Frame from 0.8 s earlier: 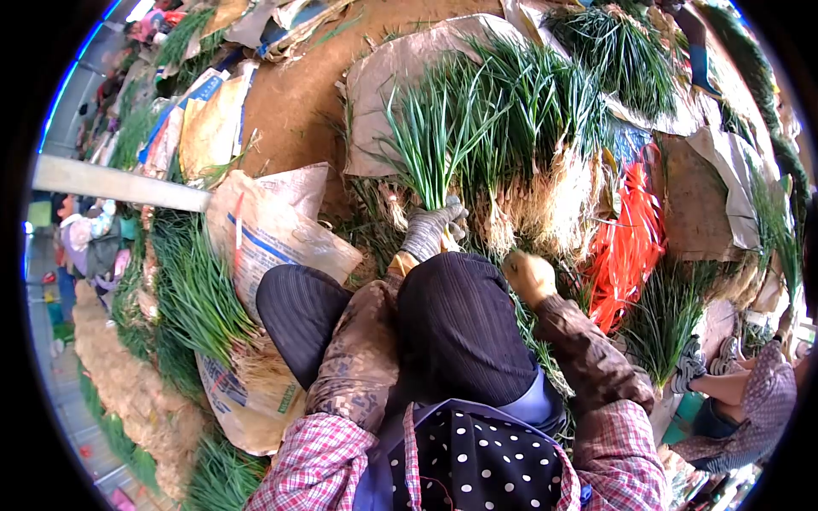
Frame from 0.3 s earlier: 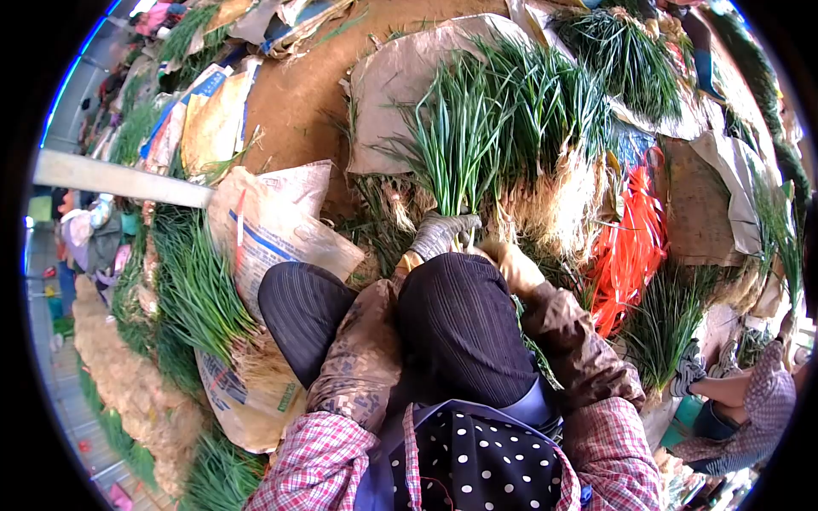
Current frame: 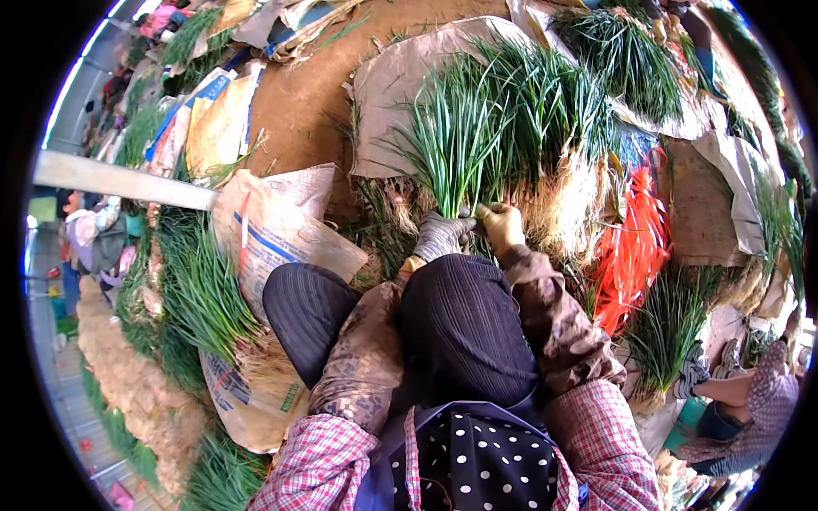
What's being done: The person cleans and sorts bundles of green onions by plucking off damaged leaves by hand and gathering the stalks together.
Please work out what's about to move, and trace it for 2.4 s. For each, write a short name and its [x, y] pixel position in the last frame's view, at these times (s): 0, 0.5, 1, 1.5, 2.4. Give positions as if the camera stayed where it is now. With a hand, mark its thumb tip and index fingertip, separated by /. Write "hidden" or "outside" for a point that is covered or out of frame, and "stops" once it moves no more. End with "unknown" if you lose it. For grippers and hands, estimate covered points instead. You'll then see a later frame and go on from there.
bunch of green onions: [451, 166] [431, 148] [417, 146] [413, 144] [443, 148]
green onion stalk: hidden hidden [495, 156] [468, 159] hidden
left hand: [473, 218]/[466, 218] [459, 204]/[443, 205] [446, 204]/[436, 199] [442, 195]/[431, 201] [471, 199]/[464, 192]
right hand: [481, 206]/[481, 208] [505, 171]/[509, 171] [494, 186]/[501, 189] [470, 205]/[480, 205] [489, 182]/[496, 185]

